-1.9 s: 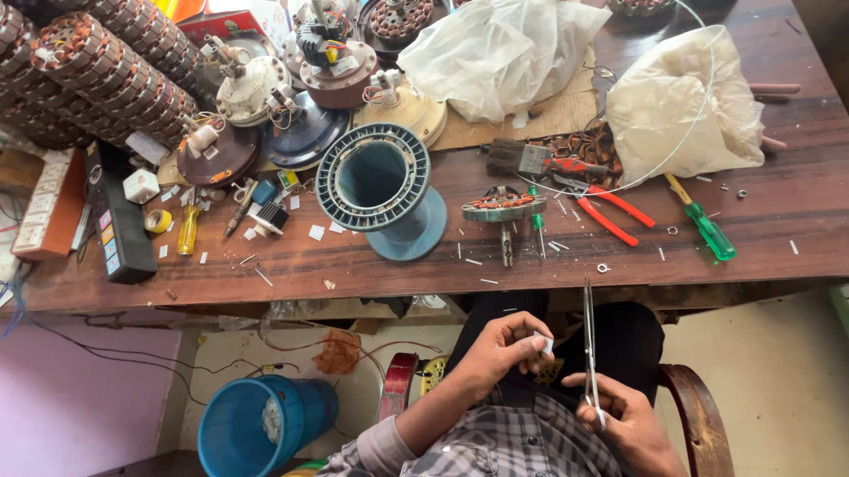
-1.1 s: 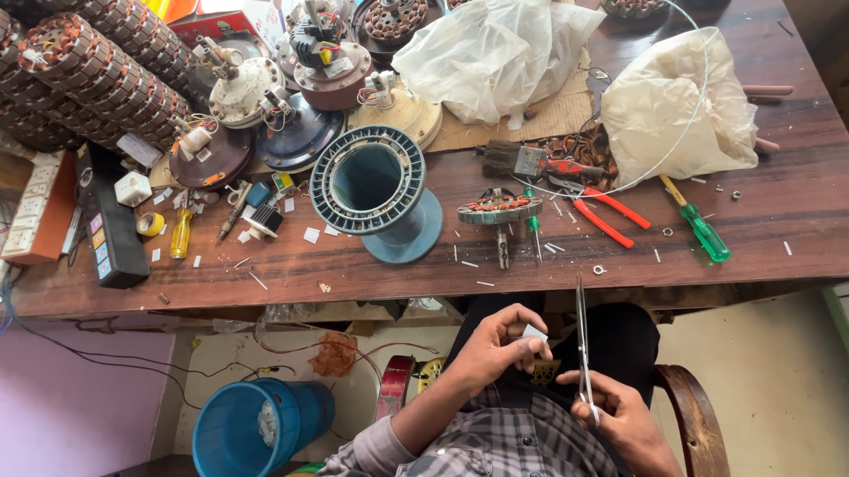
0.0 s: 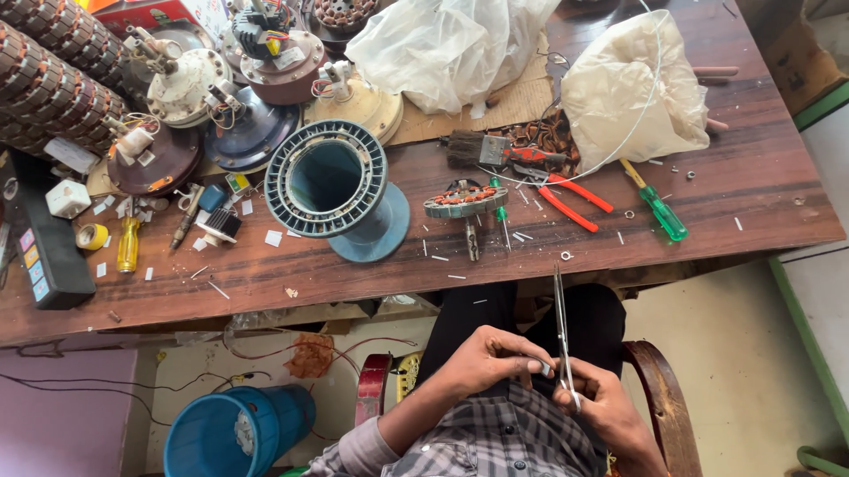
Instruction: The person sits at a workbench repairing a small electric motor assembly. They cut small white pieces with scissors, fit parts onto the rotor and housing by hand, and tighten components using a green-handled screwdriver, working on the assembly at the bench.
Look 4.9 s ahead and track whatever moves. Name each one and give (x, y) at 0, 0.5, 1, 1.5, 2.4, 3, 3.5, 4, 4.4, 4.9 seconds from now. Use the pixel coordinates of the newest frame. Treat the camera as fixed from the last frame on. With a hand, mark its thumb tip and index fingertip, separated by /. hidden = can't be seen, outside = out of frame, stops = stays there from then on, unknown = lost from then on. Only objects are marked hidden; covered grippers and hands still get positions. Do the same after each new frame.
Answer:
steel scissors: (562, 339) (561, 338) (561, 336) (573, 327) (602, 396) (583, 336) (572, 319) (581, 323) stops
small white insulation paper piece: (544, 367) (529, 348) (530, 352) (533, 355) (540, 355) (530, 350) (519, 349) (525, 353) (514, 336) (516, 336)
left hand: (538, 363)/(550, 359) (525, 347)/(539, 339) (527, 351)/(538, 348) (524, 352)/(535, 349) (529, 350)/(541, 347) (519, 347)/(531, 343) (510, 348)/(520, 342) (515, 352)/(525, 346) (505, 334)/(515, 330) (514, 337)/(525, 327)
right hand: (556, 392)/(546, 371) (552, 392)/(542, 370) (552, 388)/(541, 367) (557, 372)/(547, 357) (568, 437)/(555, 395) (551, 383)/(550, 346) (548, 368)/(544, 339) (555, 371)/(550, 345) stops

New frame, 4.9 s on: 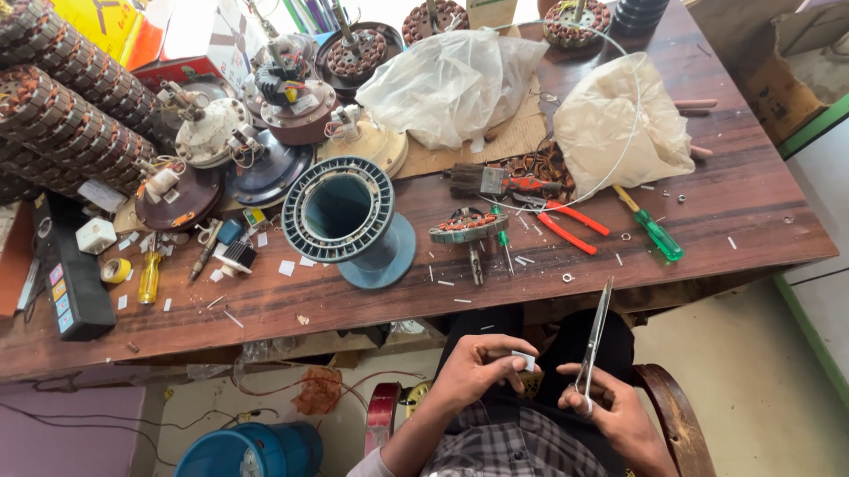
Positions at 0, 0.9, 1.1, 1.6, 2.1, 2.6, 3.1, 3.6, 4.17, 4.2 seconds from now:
steel scissors: (592, 347) (599, 356) (602, 368) (556, 346) (530, 352) (521, 349) (525, 356) (561, 300) (516, 220) (513, 217)
small white insulation paper piece: (524, 360) (517, 362) (503, 332) (519, 298) (515, 299) (508, 302) (505, 303) (495, 315) (491, 338) (489, 336)
left hand: (522, 361)/(532, 351) (515, 359)/(525, 348) (500, 333)/(510, 316) (513, 298)/(518, 286) (510, 297)/(512, 294) (503, 298)/(506, 295) (501, 297)/(504, 297) (489, 307)/(498, 304) (483, 328)/(482, 328) (482, 326)/(481, 326)
right hand: (568, 397)/(563, 373) (578, 415)/(571, 387) (579, 426)/(573, 395) (544, 413)/(533, 368) (529, 434)/(517, 386) (526, 437)/(515, 390) (532, 430)/(535, 416) (568, 353)/(565, 328) (544, 241)/(541, 226) (538, 256)/(533, 244)

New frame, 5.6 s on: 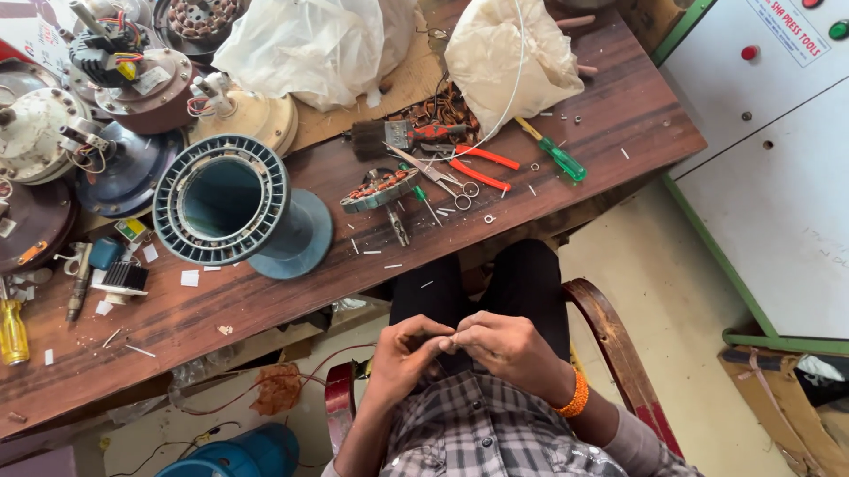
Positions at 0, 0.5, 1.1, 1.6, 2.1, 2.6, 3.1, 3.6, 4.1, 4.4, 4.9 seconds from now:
small white insulation paper piece: (448, 342) (438, 322) (453, 309) (462, 299) (448, 307) (451, 318) (449, 320) (438, 326) (447, 369) (473, 362) (509, 352)
left hand: (446, 337)/(450, 332) (430, 322)/(430, 318) (451, 317)/(446, 308) (453, 306)/(454, 296) (443, 311)/(441, 305) (447, 322)/(445, 321) (441, 327)/(443, 322) (436, 334)/(430, 322) (434, 383)/(439, 371) (431, 374)/(435, 367) (411, 297)/(394, 245)
right hand: (461, 344)/(456, 338) (444, 324)/(441, 314) (456, 301)/(453, 301) (469, 298)/(466, 284) (453, 310)/(456, 304) (457, 326)/(458, 321) (452, 315)/(450, 311) (442, 325)/(442, 315) (453, 362)/(457, 362) (446, 360)/(448, 361) (509, 351)/(511, 348)

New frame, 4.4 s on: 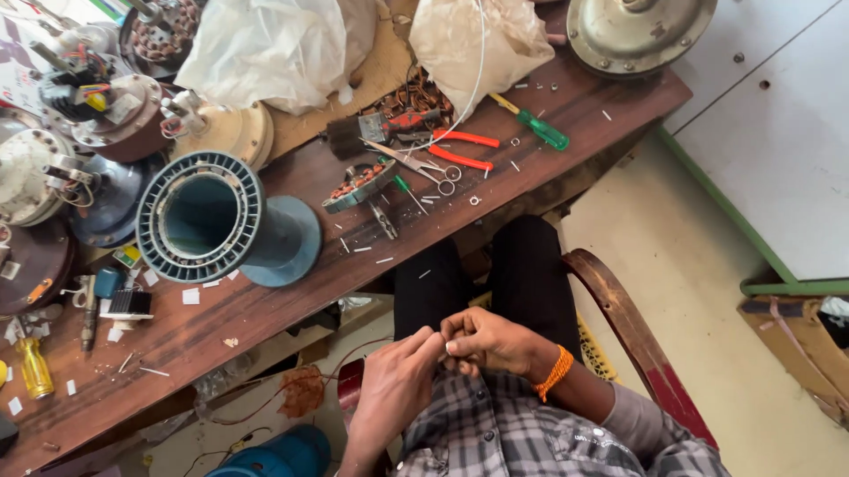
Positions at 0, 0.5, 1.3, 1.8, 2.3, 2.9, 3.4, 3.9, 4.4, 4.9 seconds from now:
small white insulation paper piece: (474, 344) (511, 330) (580, 276) (509, 226) (378, 185) (394, 191) (387, 190) (378, 179) stops
copper-wound stator with shaft: (361, 186) (361, 186) (357, 175) (355, 171) (357, 169) (351, 172) (366, 170) (358, 161) stops
left hand: (434, 361)/(436, 354) (403, 288)/(377, 238) (365, 187)/(337, 141) (369, 183)/(346, 141) (371, 181)/(356, 152) (372, 192)/(364, 154) (375, 180)/(369, 165) (369, 172)/(360, 158) (371, 171)/(357, 153) (375, 166)/(362, 149)
right hand: (449, 346)/(452, 347) (511, 329)/(513, 326) (585, 278)/(590, 276) (508, 225)/(509, 211) (384, 180)/(382, 177) (401, 186)/(401, 184) (393, 183)/(391, 178) (388, 176)/(383, 168) (387, 178)/(385, 168) (379, 171)/(379, 165)

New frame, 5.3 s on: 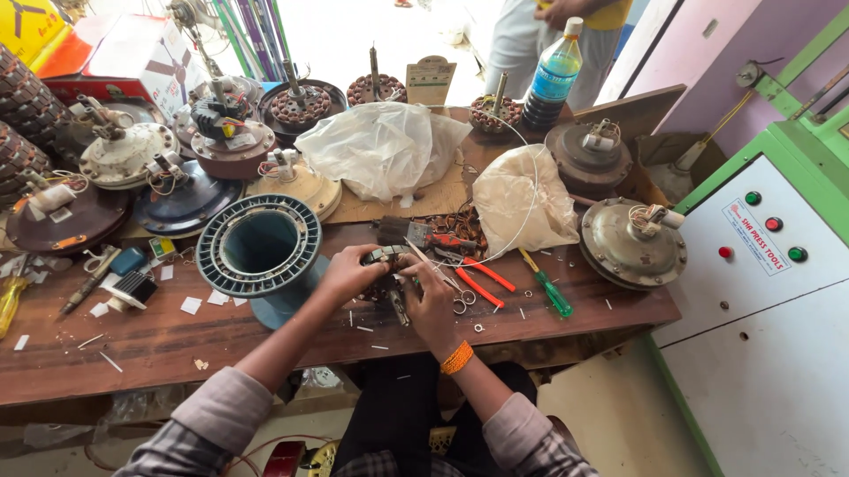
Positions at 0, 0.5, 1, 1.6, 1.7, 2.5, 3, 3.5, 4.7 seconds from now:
small white insulation paper piece: (400, 283) (393, 284) (406, 282) (412, 272) (410, 271) (409, 279) (411, 275) (419, 278) hidden
copper-wound stator with shaft: (389, 260) (391, 265) (392, 262) (401, 268) (403, 268) (403, 276) (408, 270) (418, 273) (418, 267)
left hand: (390, 266)/(386, 250) (392, 273)/(391, 259) (399, 270)/(393, 250) (399, 282)/(395, 263) (399, 284)/(396, 266) (405, 285)/(401, 268) stops
right hand: (402, 276)/(405, 270) (398, 284)/(402, 279) (414, 281)/(414, 274) (416, 269)/(422, 265) (416, 272)/(420, 266) (414, 277)/(419, 273) (419, 277)/(417, 272) (427, 281)/(422, 277) (418, 278)/(410, 273)

